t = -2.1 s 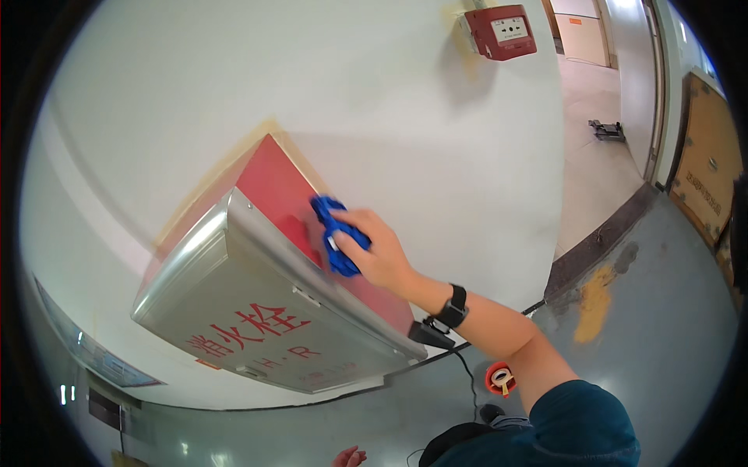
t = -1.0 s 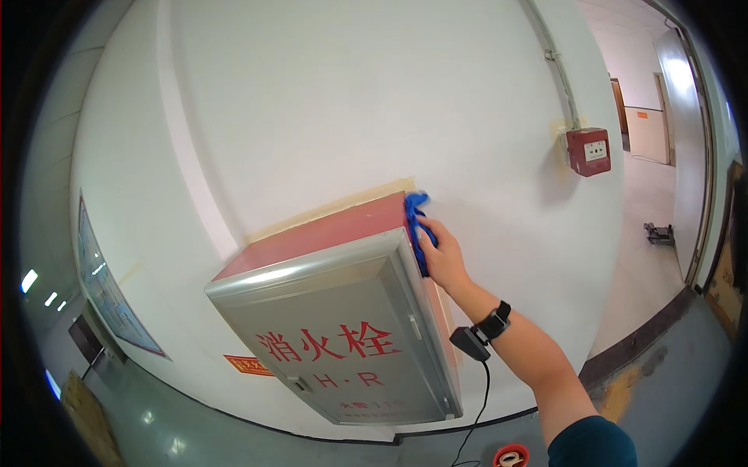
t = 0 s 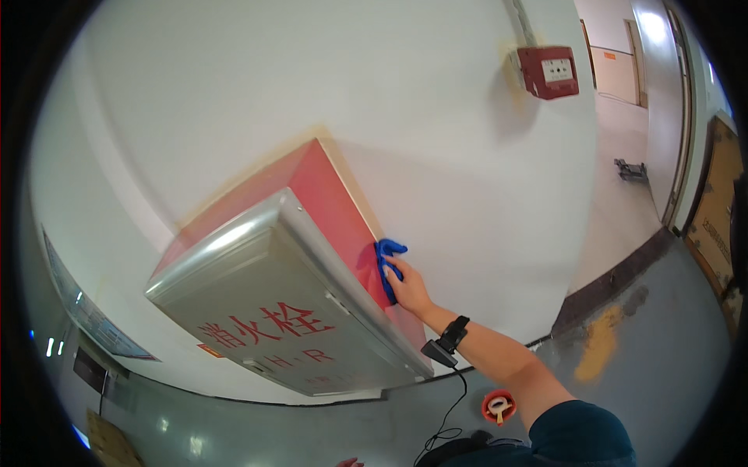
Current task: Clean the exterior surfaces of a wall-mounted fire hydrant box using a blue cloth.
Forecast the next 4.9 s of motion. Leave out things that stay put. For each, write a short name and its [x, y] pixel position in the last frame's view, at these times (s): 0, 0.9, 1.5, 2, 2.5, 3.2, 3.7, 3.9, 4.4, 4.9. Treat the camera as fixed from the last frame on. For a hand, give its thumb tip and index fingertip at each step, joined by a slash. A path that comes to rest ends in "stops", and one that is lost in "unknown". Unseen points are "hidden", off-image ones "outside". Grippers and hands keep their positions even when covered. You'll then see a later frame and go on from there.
blue cloth: [389, 269] [407, 306] [386, 290] [422, 336] [377, 282] [429, 352] [363, 251] [352, 243] [407, 306] [380, 258]
right hand: [386, 269]/[386, 257] [407, 308]/[404, 297] [389, 301]/[386, 284] [419, 333]/[418, 325] [382, 296]/[377, 276] [426, 346]/[424, 341] [366, 262]/[361, 242] [357, 258]/[350, 237] [404, 305]/[402, 294] [380, 265]/[375, 248]

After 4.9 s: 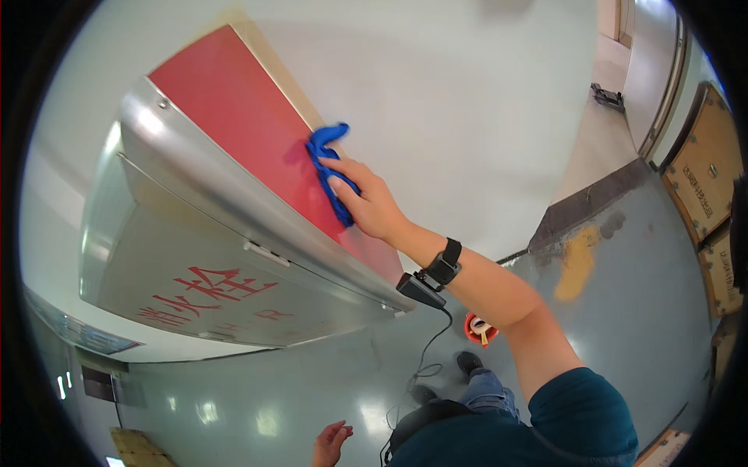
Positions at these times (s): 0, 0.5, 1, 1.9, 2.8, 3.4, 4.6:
blue cloth: [331, 173] [351, 201] [330, 163] [346, 155] [376, 238] [395, 264] [399, 251]
right hand: [331, 183]/[323, 161] [354, 207]/[347, 190] [335, 179]/[325, 160] [346, 166]/[336, 145] [378, 250]/[372, 231] [396, 266]/[392, 252] [399, 255]/[394, 244]

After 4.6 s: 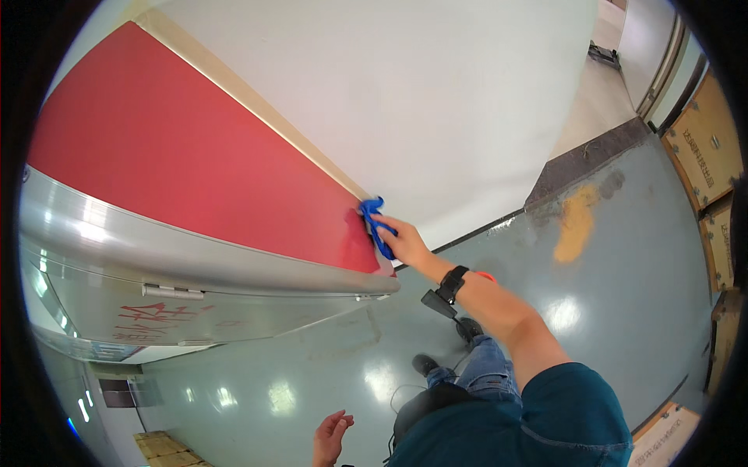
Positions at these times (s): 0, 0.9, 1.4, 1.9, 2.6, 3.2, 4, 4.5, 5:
blue cloth: [378, 226] [381, 223] [379, 189] [331, 211] [379, 191] [381, 197] [240, 162] [339, 212] [192, 85]
right hand: [377, 232]/[372, 219] [385, 230]/[379, 215] [378, 192]/[371, 175] [338, 235]/[327, 213] [381, 196]/[373, 178] [382, 201]/[374, 184] [250, 195]/[230, 162] [340, 228]/[332, 207] [197, 105]/[179, 80]

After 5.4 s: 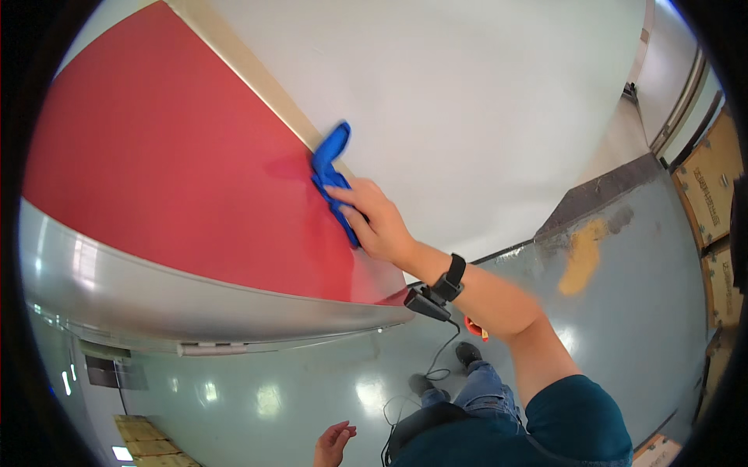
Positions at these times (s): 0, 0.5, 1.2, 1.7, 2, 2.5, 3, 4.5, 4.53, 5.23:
blue cloth: [335, 186] [415, 270] [418, 277] [327, 200] [134, 106] [351, 239] [382, 268] [445, 323] [449, 323] [335, 417]
left hand: [349, 432]/[349, 423] [349, 428]/[348, 419] [352, 432]/[353, 424] [356, 435]/[354, 424] [346, 431]/[346, 419] [347, 427]/[347, 416] [349, 426]/[348, 414] [374, 422]/[374, 412] [377, 421]/[377, 410] [365, 438]/[361, 416]
right hand: [347, 210]/[332, 189] [417, 270]/[413, 259] [416, 273]/[412, 264] [341, 225]/[323, 192] [141, 142]/[126, 81] [358, 262]/[346, 239] [383, 282]/[374, 262] [450, 325]/[445, 308] [452, 327]/[447, 310] [357, 435]/[336, 424]

